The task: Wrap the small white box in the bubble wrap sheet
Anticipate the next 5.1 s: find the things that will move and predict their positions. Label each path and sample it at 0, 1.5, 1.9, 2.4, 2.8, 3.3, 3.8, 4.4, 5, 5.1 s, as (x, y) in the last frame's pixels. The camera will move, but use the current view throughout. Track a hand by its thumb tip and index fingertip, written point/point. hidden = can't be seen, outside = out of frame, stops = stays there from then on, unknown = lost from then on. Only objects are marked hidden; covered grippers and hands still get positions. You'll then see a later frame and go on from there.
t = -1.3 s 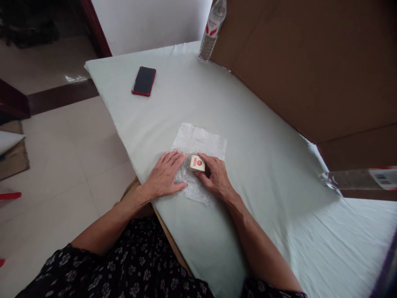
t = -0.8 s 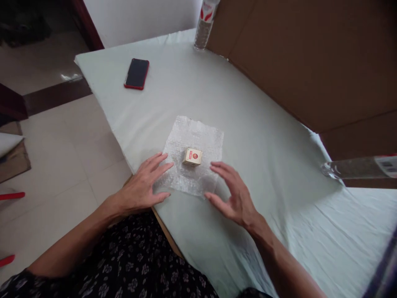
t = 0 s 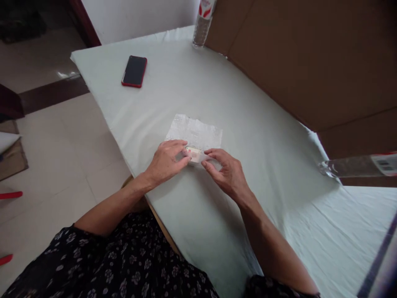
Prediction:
small white box with red logo: (194, 155) (189, 166) hidden hidden hidden hidden (196, 170) (196, 170) hidden hidden
bubble wrap sheet: (194, 142) (195, 150) (192, 148) (192, 149) (196, 147) (200, 146) (205, 159) (205, 158) (201, 156) (200, 156)
left hand: (187, 156)/(187, 157) (182, 162)/(185, 159) (165, 156)/(166, 146) (172, 157)/(168, 153) (178, 156)/(173, 156) (181, 157)/(184, 155) (191, 165)/(193, 165) (190, 165)/(196, 164) (192, 170)/(194, 170) (192, 170)/(194, 170)
right hand: (204, 161)/(203, 160) (192, 174)/(185, 166) (186, 170)/(183, 164) (185, 169)/(184, 166) (187, 167)/(186, 168) (185, 172)/(186, 146) (221, 174)/(224, 165) (206, 170)/(222, 155) (204, 167)/(221, 149) (202, 167)/(217, 147)

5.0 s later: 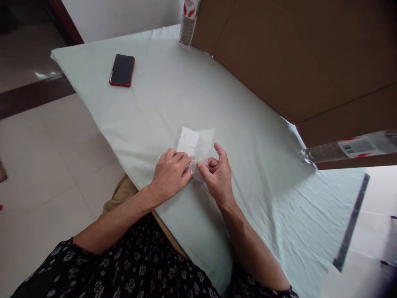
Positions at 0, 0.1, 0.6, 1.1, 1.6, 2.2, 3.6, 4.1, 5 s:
bubble wrap sheet: (195, 151) (193, 152) (187, 151) (187, 148) (188, 152) (188, 150) (188, 170) (187, 161) (189, 157)
left hand: (187, 166)/(189, 165) (187, 165)/(189, 166) (183, 169)/(190, 157) (183, 166)/(188, 159) (186, 165)/(192, 152) (186, 164)/(194, 161) (174, 173)/(187, 158) (186, 156)/(183, 160) (190, 160)/(184, 140)
right hand: (198, 162)/(212, 143) (196, 161)/(209, 143) (192, 170)/(195, 146) (197, 172)/(190, 146) (196, 154)/(192, 138) (190, 140)/(192, 138) (191, 176)/(183, 166) (192, 156)/(188, 155) (191, 161)/(194, 144)

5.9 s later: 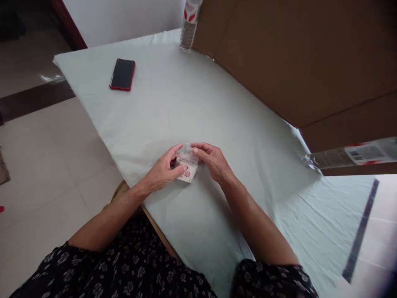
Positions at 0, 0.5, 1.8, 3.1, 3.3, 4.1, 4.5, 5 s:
small white box with red logo: (187, 172) (188, 169) (185, 167) (184, 163) (183, 163) (183, 162) (183, 165) (185, 166)
left hand: (188, 167)/(184, 145) (187, 162)/(185, 145) (180, 161)/(182, 148) (168, 169)/(165, 150) (168, 170)/(164, 150) (151, 145)/(147, 130) (146, 163)/(145, 147) (178, 172)/(183, 144)
right hand: (192, 149)/(190, 147) (189, 156)/(190, 157) (183, 181)/(189, 150) (186, 174)/(192, 149) (183, 176)/(191, 149) (185, 174)/(191, 148) (185, 175)/(191, 149) (191, 176)/(194, 154)

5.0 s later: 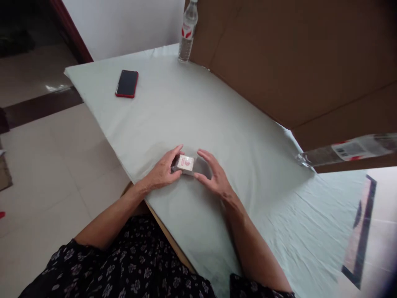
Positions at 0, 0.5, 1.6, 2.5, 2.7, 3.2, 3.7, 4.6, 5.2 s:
small white box with red logo: (185, 164) (182, 161) (185, 174) (188, 177) (188, 171) (191, 171) (192, 166) (230, 163) (245, 170)
bubble wrap sheet: (185, 164) (182, 162) (188, 166) (191, 165) (196, 159) (194, 153) (192, 152) (191, 167) (187, 165)
left hand: (179, 170)/(183, 144) (179, 170)/(185, 144) (187, 164)/(184, 145) (191, 149)/(194, 145) (184, 148)/(181, 139) (171, 143)/(173, 146) (186, 156)/(189, 145) (187, 188)/(184, 156) (168, 155)/(164, 142)
right hand: (191, 173)/(193, 153) (190, 160)/(186, 165) (205, 131)/(202, 138) (202, 152)/(202, 158) (212, 150)/(211, 157) (218, 148)/(217, 152) (204, 164)/(206, 151) (227, 168)/(232, 156) (195, 183)/(198, 166)

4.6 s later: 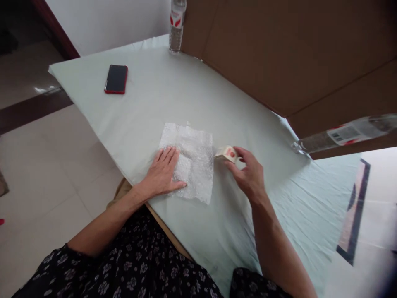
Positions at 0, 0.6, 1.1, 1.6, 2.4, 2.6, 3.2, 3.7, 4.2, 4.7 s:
small white box with red logo: (226, 156) (241, 162) (241, 162) (241, 162) (194, 155) (187, 158) (187, 158) (187, 158) (189, 157) (185, 162)
bubble wrap sheet: (187, 161) (184, 160) (184, 157) (186, 155) (186, 155) (186, 155) (186, 155) (186, 148) (186, 145) (188, 148)
left hand: (185, 183)/(180, 151) (163, 151)/(159, 138) (160, 146)/(161, 133) (188, 172)/(191, 157) (180, 178)/(177, 149) (180, 178)/(178, 149) (173, 187)/(178, 166) (170, 169)/(173, 167) (182, 162)/(177, 162) (180, 161)/(172, 164)
right hand: (223, 160)/(228, 148) (192, 178)/(194, 160) (196, 171)/(196, 156) (201, 169)/(200, 156) (193, 162)/(190, 148) (186, 166)/(184, 147) (192, 169)/(194, 151) (197, 173)/(193, 174) (196, 159)/(199, 162) (189, 163)/(193, 169)

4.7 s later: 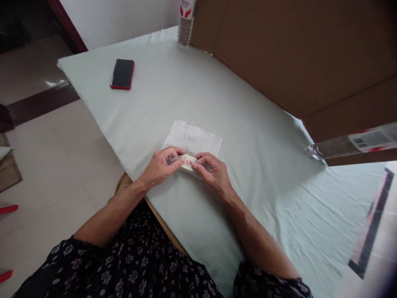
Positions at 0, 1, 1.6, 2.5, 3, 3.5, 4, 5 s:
bubble wrap sheet: (192, 147) (194, 151) (191, 148) (191, 148) (191, 148) (198, 145) (203, 156) (198, 151)
left hand: (184, 161)/(175, 164) (185, 158)/(177, 162) (166, 155)/(167, 148) (168, 158)/(154, 163) (170, 155)/(166, 150) (179, 154)/(177, 157) (183, 163)/(185, 165) (187, 169)/(189, 170)
right hand: (193, 163)/(196, 169) (197, 160)/(198, 159) (184, 167)/(180, 163) (183, 164)/(181, 165) (183, 164)/(181, 165) (184, 167)/(183, 161) (216, 176)/(220, 167) (196, 161)/(212, 141)

